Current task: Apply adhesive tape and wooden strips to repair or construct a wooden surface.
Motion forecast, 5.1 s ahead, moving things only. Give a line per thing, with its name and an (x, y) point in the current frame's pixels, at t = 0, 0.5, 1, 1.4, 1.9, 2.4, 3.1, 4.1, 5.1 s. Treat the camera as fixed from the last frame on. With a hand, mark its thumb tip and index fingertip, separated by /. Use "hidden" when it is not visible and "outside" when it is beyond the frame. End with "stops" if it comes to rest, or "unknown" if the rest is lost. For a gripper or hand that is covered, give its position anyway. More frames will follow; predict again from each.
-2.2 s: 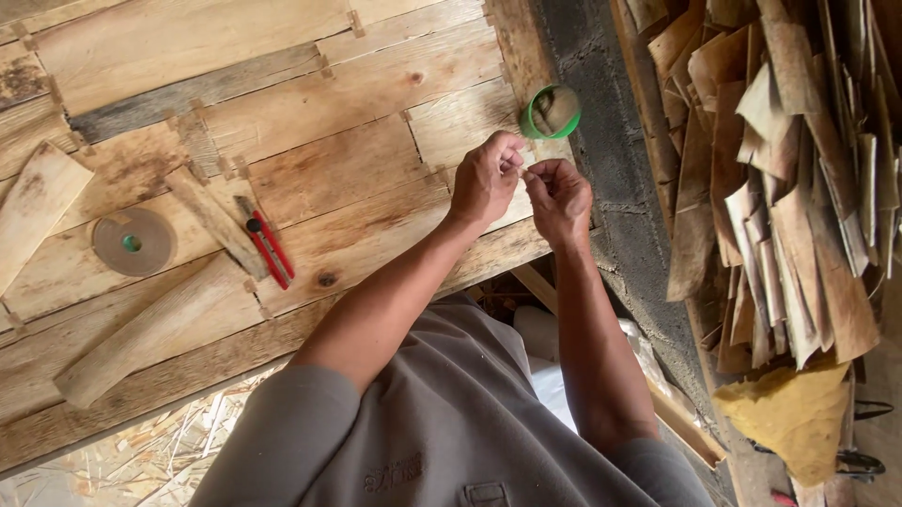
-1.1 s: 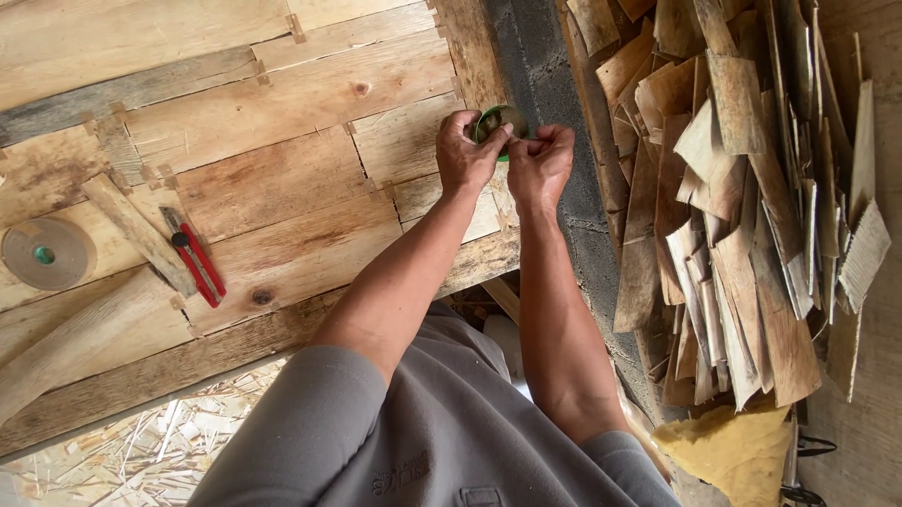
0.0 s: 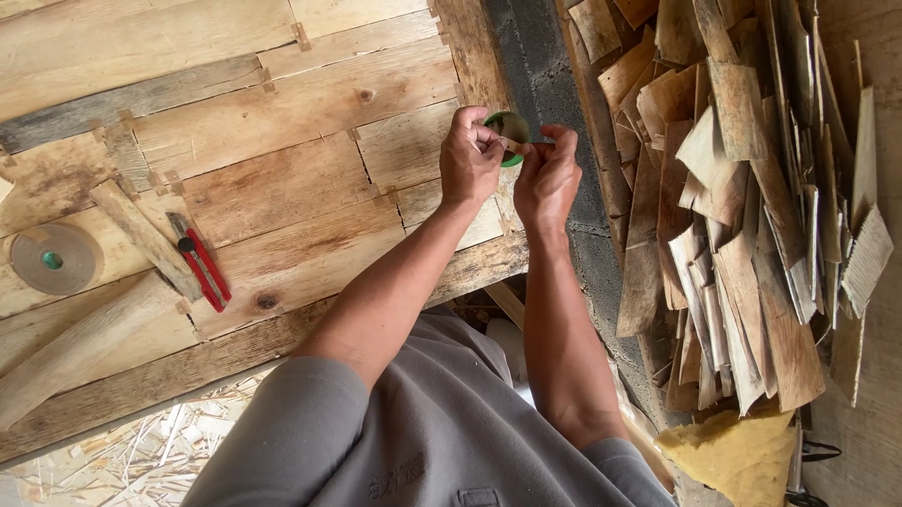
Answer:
small piece of brown tape: (513, 145) (496, 137) (494, 152) (454, 205) (422, 240) (421, 239) (421, 235) (414, 230) (421, 236)
left hand: (498, 140)/(482, 112) (492, 136)/(472, 119) (483, 152)/(465, 135) (447, 206)/(426, 193) (417, 280)/(415, 246) (414, 286)/(415, 247) (402, 289)/(419, 245) (402, 291)/(420, 246) (415, 288)/(417, 250)
right hand: (534, 145)/(545, 129) (509, 135)/(532, 132) (517, 155)/(520, 156) (466, 203)/(464, 205) (434, 238)/(437, 239) (429, 237)/(433, 232) (430, 226)/(434, 222) (414, 228)/(437, 214) (427, 240)/(442, 220)

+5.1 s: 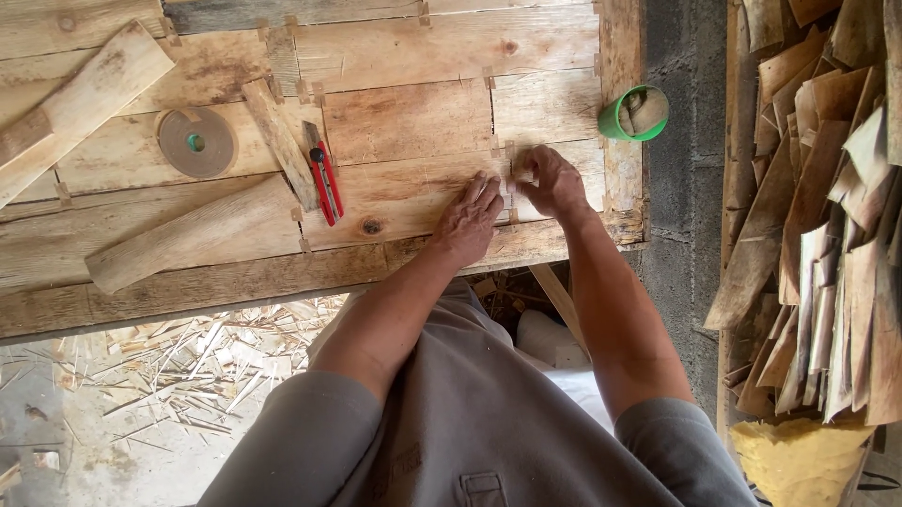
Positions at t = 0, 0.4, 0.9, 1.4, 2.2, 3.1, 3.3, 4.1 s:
red utility knife: (323, 175) (323, 175) (323, 175) (323, 175) (323, 175) (323, 175) (323, 175) (336, 198)
roll of brown paper tape: (196, 142) (196, 142) (196, 142) (196, 142) (196, 142) (196, 142) (196, 142) (206, 179)
left hand: (490, 230)/(498, 195) (492, 230)/(501, 195) (485, 224)/(500, 197) (487, 226)/(501, 195) (476, 246)/(480, 199) (198, 236)/(197, 238) (187, 189)/(188, 194) (182, 162)/(182, 159)
right hand: (510, 188)/(528, 172) (507, 190)/(531, 164) (509, 193)/(530, 169) (510, 181)/(526, 169) (545, 261)/(576, 245) (424, 240)/(432, 238) (352, 241)/(353, 218) (341, 234)/(351, 206)

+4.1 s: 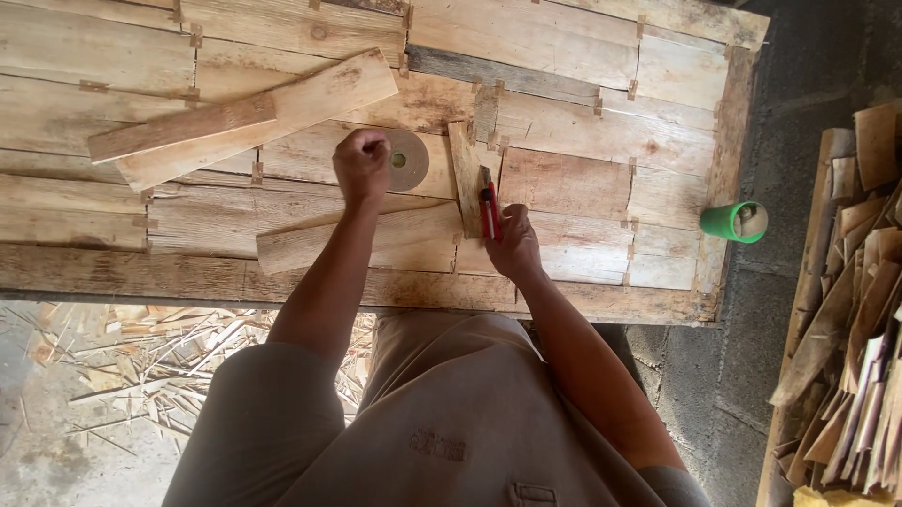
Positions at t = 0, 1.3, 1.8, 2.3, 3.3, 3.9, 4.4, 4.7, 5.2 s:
red utility knife: (490, 206) (389, 192) (390, 193) (389, 194) (514, 197) (496, 204) (497, 214) (499, 191) (499, 191)
roll of brown paper tape: (399, 159) (390, 162) (389, 160) (390, 157) (402, 153) (398, 153) (402, 133) stops
small piece of brown tape: hidden hidden hidden hidden hidden hidden (323, 223) (325, 225) (519, 223)
left hand: (383, 139)/(385, 137) (359, 201)/(359, 178) (360, 203)/(362, 178) (363, 205)/(364, 179) (356, 213)/(346, 197) (349, 217)/(339, 208) (340, 224)/(315, 210) (340, 215)/(307, 191) (518, 231)/(520, 184)
right hand: (490, 236)/(505, 214) (434, 199)/(407, 182) (435, 203)/(408, 184) (426, 202)/(408, 190) (521, 224)/(520, 211) (496, 238)/(506, 224) (499, 239)/(514, 217) (508, 236)/(523, 212) (531, 221)/(517, 210)

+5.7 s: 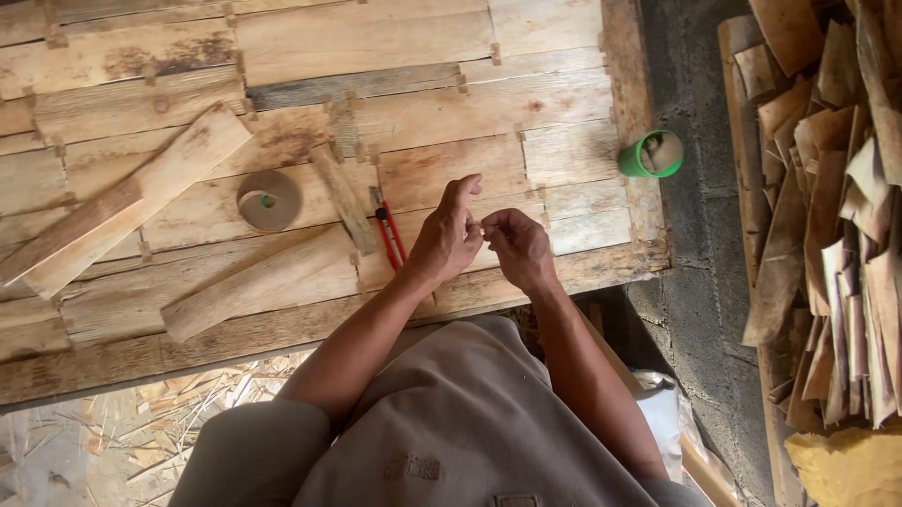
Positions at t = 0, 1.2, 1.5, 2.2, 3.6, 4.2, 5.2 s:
small piece of brown tape: (479, 228) (643, 134) (642, 134) (653, 127) (634, 124) (649, 177) (610, 185)
left hand: (475, 230)/(478, 176) (642, 129)/(616, 107) (642, 125)/(619, 108) (643, 114)/(627, 114) (626, 126)/(622, 128) (646, 180)/(641, 181) (597, 239)/(600, 197)
right hand: (488, 229)/(485, 226) (647, 138)/(670, 134) (647, 134)/(669, 132) (660, 131)/(681, 126) (663, 127)/(662, 123) (662, 175)/(655, 180) (614, 182)/(615, 185)

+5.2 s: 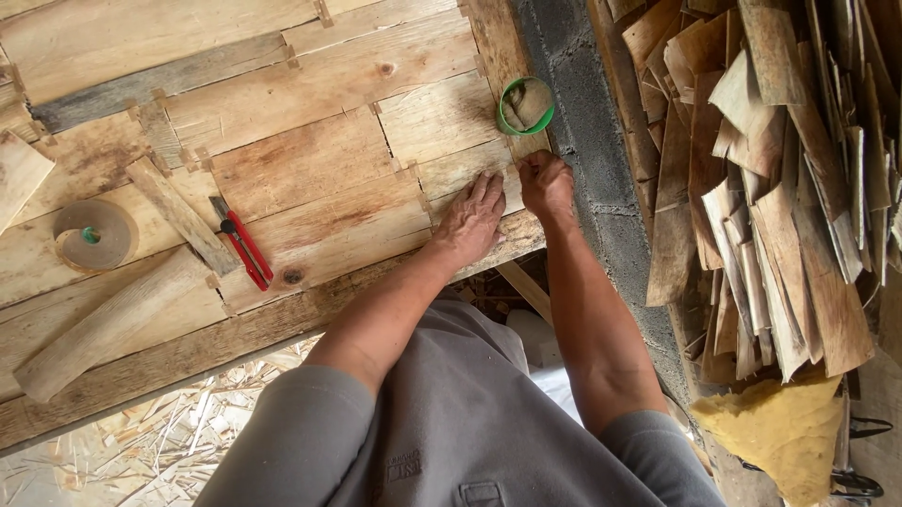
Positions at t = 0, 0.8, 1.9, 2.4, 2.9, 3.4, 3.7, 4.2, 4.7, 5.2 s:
left hand: (504, 236)/(501, 187) (494, 237)/(505, 178) stops

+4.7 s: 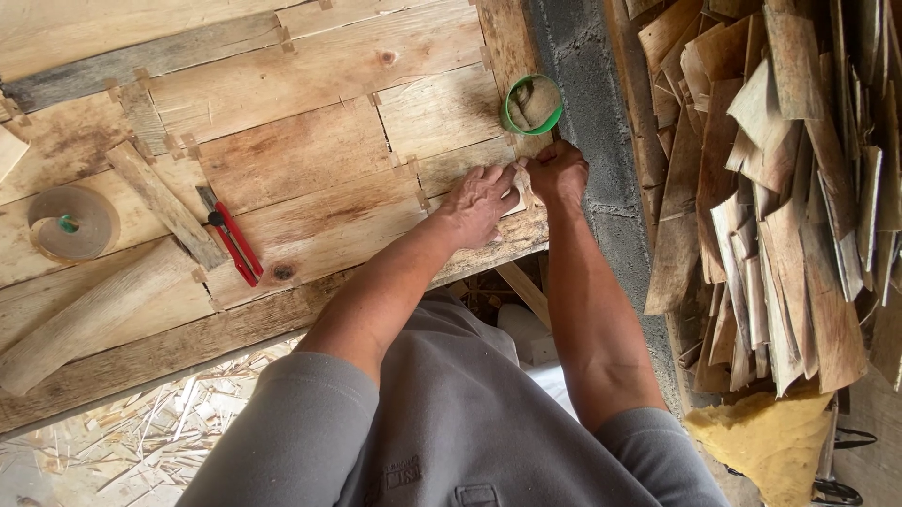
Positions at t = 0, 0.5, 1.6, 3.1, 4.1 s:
red utility knife: (230, 235) (230, 235) (230, 235) (225, 253) (219, 254)
roll of brown paper tape: (70, 224) (70, 224) (70, 224) (70, 224) (87, 238)
small piece of brown tape: (520, 166) (523, 166) (539, 170) hidden hidden
left hand: (492, 235)/(513, 187) (494, 237)/(504, 194) (283, 350)/(243, 324) (109, 315)/(106, 328) (108, 255)/(97, 251)
right hand: (519, 160)/(541, 161) (524, 160)/(545, 163) (425, 224)/(423, 219) (271, 263)/(293, 228) (277, 253)/(279, 248)

